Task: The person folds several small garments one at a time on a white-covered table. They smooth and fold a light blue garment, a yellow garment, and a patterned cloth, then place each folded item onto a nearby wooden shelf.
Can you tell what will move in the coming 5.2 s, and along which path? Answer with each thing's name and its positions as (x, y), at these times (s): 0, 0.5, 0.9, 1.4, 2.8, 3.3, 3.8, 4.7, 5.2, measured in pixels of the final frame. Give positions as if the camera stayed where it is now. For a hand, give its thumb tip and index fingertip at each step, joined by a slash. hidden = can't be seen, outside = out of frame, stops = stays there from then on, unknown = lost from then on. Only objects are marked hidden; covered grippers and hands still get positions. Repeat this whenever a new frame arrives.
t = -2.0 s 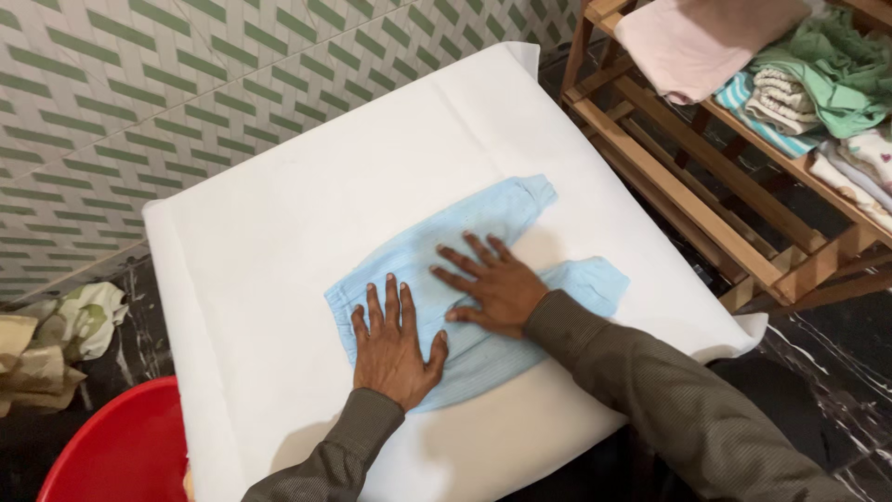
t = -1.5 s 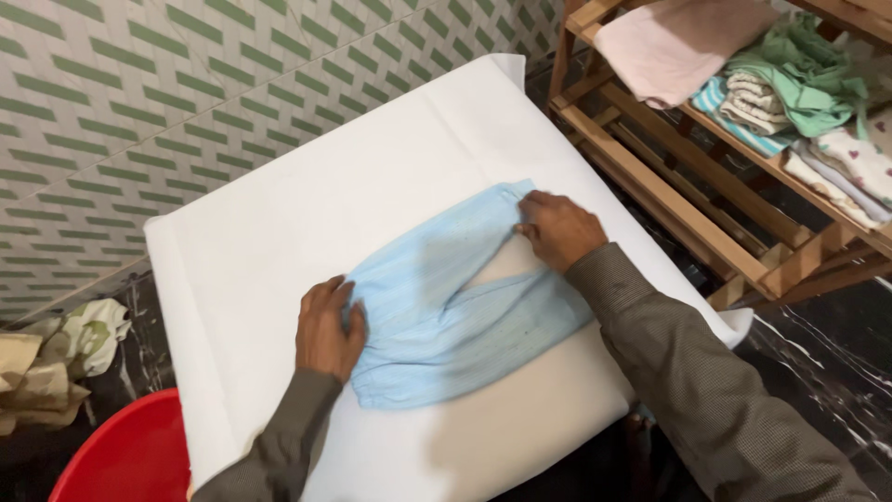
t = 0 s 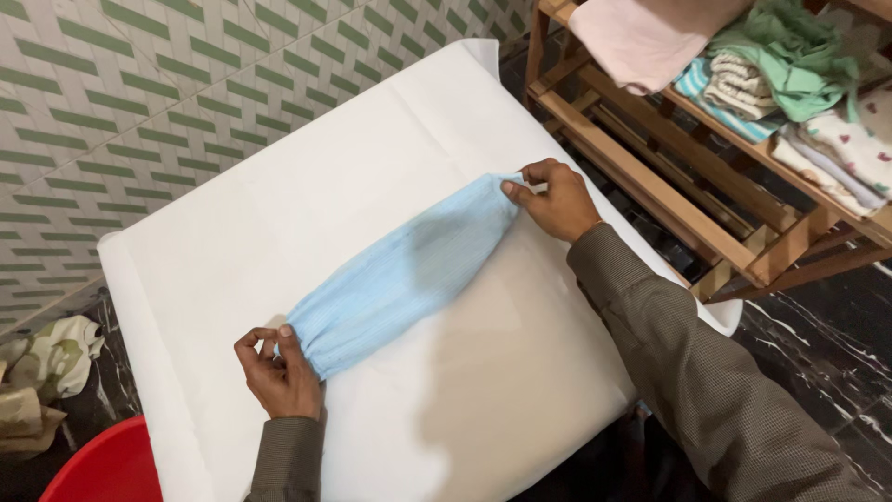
light blue baby pants: (404, 276) (409, 273) (407, 272) (403, 272) (415, 268) (364, 297) (370, 291) (388, 287) (414, 200)
left hand: (287, 326)/(279, 333) (307, 332)/(301, 348) (334, 324)/(302, 296) (366, 343)/(377, 303) (362, 323)/(336, 294) (350, 322)/(323, 293) (358, 323)/(352, 288) (352, 322)/(341, 291) (365, 322)/(353, 294)
right hand: (503, 182)/(525, 172) (531, 191)/(516, 194) (505, 207)/(504, 193) (423, 286)/(401, 247) (487, 204)/(519, 178) (374, 269)/(370, 221) (404, 284)/(383, 262) (406, 276)/(428, 261) (446, 227)/(438, 200)

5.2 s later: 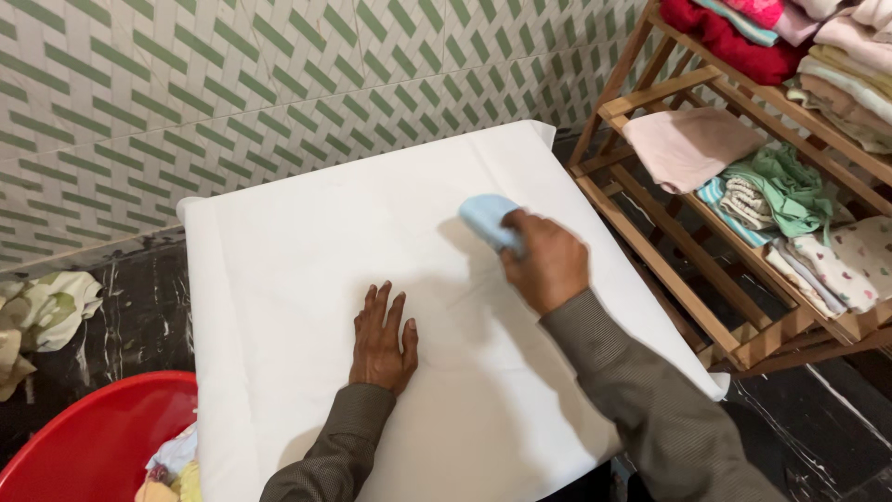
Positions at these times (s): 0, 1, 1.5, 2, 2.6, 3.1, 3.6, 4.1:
light blue baby pants: (491, 222) (464, 313) (454, 314) (505, 281) (553, 252) (681, 138) (692, 134) (697, 133)
left hand: (409, 321)/(401, 295) (440, 348)/(426, 318) (434, 341)/(385, 325) (470, 296)/(461, 290) (527, 239)/(526, 236) (649, 143)/(638, 135) (658, 142)/(644, 109) (632, 191)/(646, 157)
right hand: (511, 249)/(510, 226) (492, 304)/(494, 262) (486, 302)/(505, 281) (548, 258)/(537, 260) (587, 235)/(564, 246) (737, 134)/(738, 150) (720, 136)/(740, 115) (674, 160)/(682, 129)

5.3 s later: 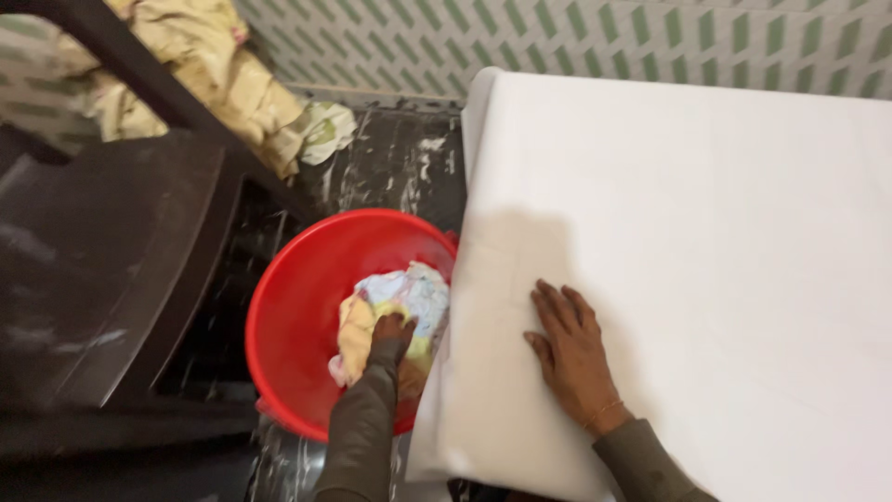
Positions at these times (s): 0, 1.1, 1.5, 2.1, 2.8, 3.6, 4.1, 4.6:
pale blue long-sleeved baby shirt: (410, 294) (468, 274) (761, 327) (776, 335) outside outside outside outside
left hand: (421, 313)/(405, 311) (484, 180)/(493, 190) (870, 277)/(820, 250) (788, 267)/(769, 264) outside/(855, 274) outside outside (884, 291)/outside
right hand: (530, 336)/(538, 293) (600, 302)/(594, 257) (831, 318)/(816, 291) (889, 372)/(863, 360) outside outside outside outside

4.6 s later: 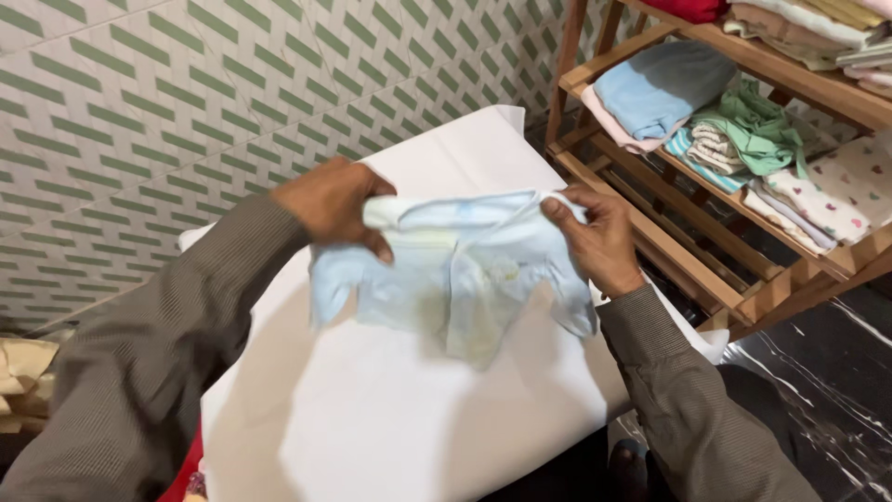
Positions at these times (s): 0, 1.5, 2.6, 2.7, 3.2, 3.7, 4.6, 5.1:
pale blue long-sleeved baby shirt: (449, 276) (414, 326) (422, 320) (424, 320) (418, 311) (435, 313) (442, 317) (432, 315)
left hand: (386, 262)/(379, 217) (330, 275)/(321, 269) (344, 244)/(339, 232) (355, 260)/(340, 241) (364, 213)/(372, 202) (439, 250)/(440, 244) (450, 238)/(454, 225) (414, 238)/(408, 234)
right hand: (546, 204)/(543, 209) (486, 310)/(499, 270) (488, 310)/(494, 275) (487, 309)/(493, 274) (489, 303)/(496, 272) (498, 295)/(501, 276) (518, 282)/(526, 283) (505, 278)/(524, 277)

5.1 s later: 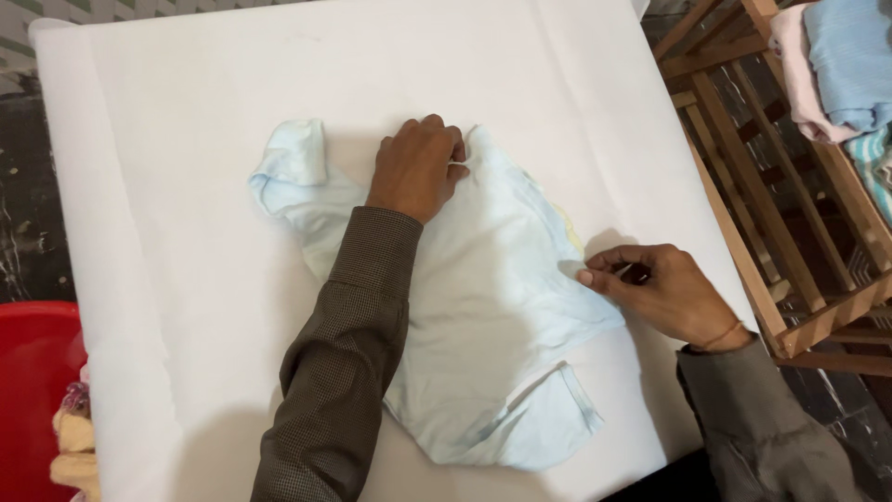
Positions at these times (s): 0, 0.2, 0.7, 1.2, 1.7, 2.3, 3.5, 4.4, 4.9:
pale blue long-sleeved baby shirt: (460, 296) (467, 298) (465, 298) (457, 293) (462, 295) (484, 301) (496, 336) (534, 391) (534, 391)
left hand: (461, 171)/(452, 162) (470, 161)/(460, 154) (437, 193)/(421, 171) (449, 190)/(435, 172) (471, 155)/(464, 145) (534, 199)/(555, 197) (500, 194)/(509, 192) (396, 379)/(369, 300) (478, 202)/(472, 157)
right hand: (585, 280)/(602, 281) (580, 273)/(591, 272) (571, 223)/(581, 216) (588, 210)/(590, 207) (576, 220)/(582, 221) (600, 298)/(628, 305) (513, 320)/(511, 257) (498, 331)/(507, 261) (497, 333)/(505, 260)

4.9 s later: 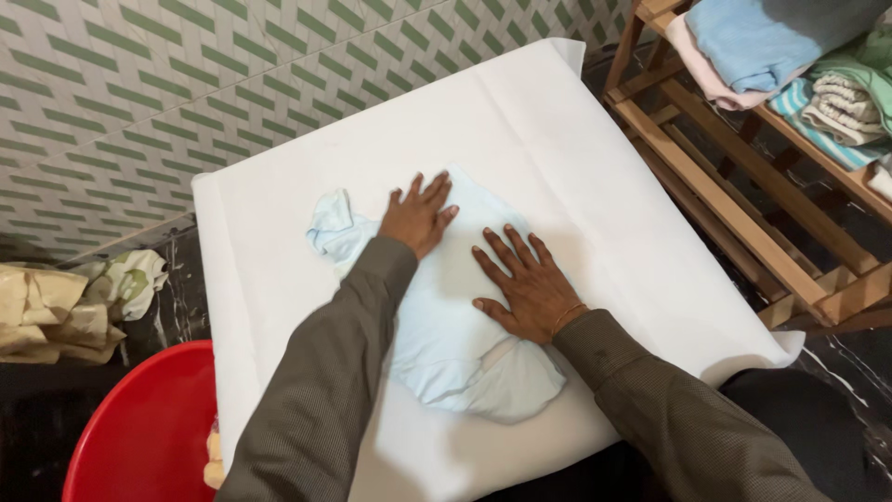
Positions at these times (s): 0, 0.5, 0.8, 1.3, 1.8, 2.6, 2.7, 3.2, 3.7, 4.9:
pale blue long-sleeved baby shirt: (443, 293) (443, 293) (443, 293) (438, 301) (437, 292) (411, 273) (408, 271) (399, 269) (379, 269) (354, 271)
left hand: (454, 211)/(447, 181) (459, 234)/(453, 202) (435, 299)/(438, 273) (430, 407)/(433, 391) (421, 393)/(429, 365) (382, 338)/(381, 327) (380, 336)/(380, 325) (383, 322)/(380, 317) (383, 313)/(381, 316) (425, 338)/(414, 299)
right hand: (476, 301)/(477, 247) (478, 305)/(480, 251) (538, 293)/(530, 245) (578, 314)/(569, 299) (574, 305)/(573, 292) (522, 240)/(524, 232) (520, 238)/(522, 230) (485, 339)/(493, 303) (469, 266)/(470, 255) (441, 214)/(423, 216)

